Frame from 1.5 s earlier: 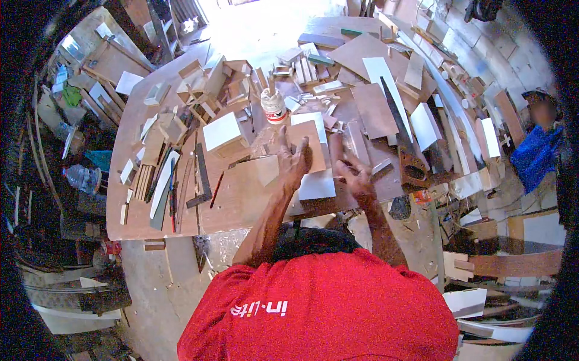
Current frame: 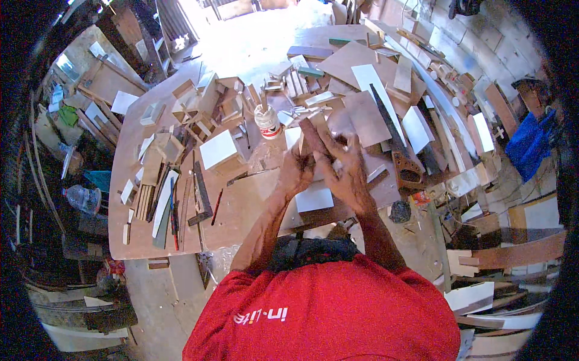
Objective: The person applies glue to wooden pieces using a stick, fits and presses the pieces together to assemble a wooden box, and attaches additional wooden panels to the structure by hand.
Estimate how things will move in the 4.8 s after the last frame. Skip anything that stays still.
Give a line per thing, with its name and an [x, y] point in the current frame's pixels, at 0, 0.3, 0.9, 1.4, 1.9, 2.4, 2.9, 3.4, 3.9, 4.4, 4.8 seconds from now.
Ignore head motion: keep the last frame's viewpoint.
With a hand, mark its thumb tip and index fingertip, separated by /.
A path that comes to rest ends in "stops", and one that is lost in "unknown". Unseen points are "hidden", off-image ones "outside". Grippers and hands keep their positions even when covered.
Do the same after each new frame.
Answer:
thin brown rectangular wooden panel: [318, 126] [307, 147] [312, 155] [310, 156] [311, 146] [285, 131] [303, 143] [292, 140] [306, 134] [305, 139] [303, 147]
long reddish-brown sanding block: [318, 144] [331, 139] [330, 149] [329, 148] [330, 153] [331, 168] [328, 162] [339, 163] [338, 145] [348, 133] [345, 155]
left hand: [315, 154]/[313, 141] [305, 161]/[307, 145] [304, 165]/[310, 145] [305, 167]/[311, 150] [312, 144]/[293, 125] [286, 126]/[270, 113] [301, 134]/[294, 123] [287, 134]/[283, 133] [308, 134]/[303, 132] [302, 138]/[304, 137] [302, 142]/[299, 141]
right hand: [324, 153]/[328, 128] [328, 149]/[328, 127] [337, 155]/[337, 137] [335, 157]/[333, 138] [334, 153]/[336, 138] [332, 179]/[331, 164] [333, 172]/[334, 153] [342, 171]/[342, 154] [337, 150]/[342, 134] [345, 137]/[349, 123] [340, 145]/[343, 146]

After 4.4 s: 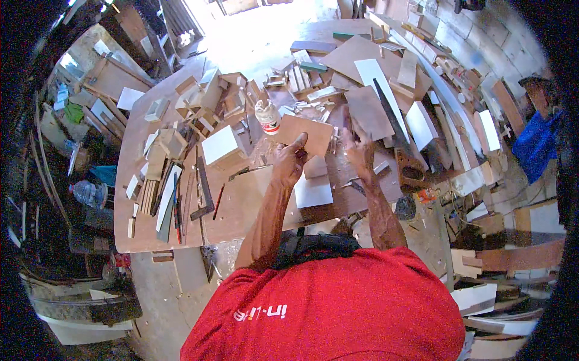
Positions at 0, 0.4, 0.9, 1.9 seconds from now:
thin brown rectangular wooden panel: [304, 134] [302, 142] [303, 147] [274, 149]
long reddish-brown sanding block: [348, 128] [346, 151] stops
left hand: [301, 134]/[303, 133] [300, 138]/[297, 137] [297, 140]/[299, 135] [259, 158]/[258, 153]
right hand: [345, 133]/[350, 119] [341, 141]/[344, 142] [313, 153]/[312, 162] [301, 145]/[299, 139]

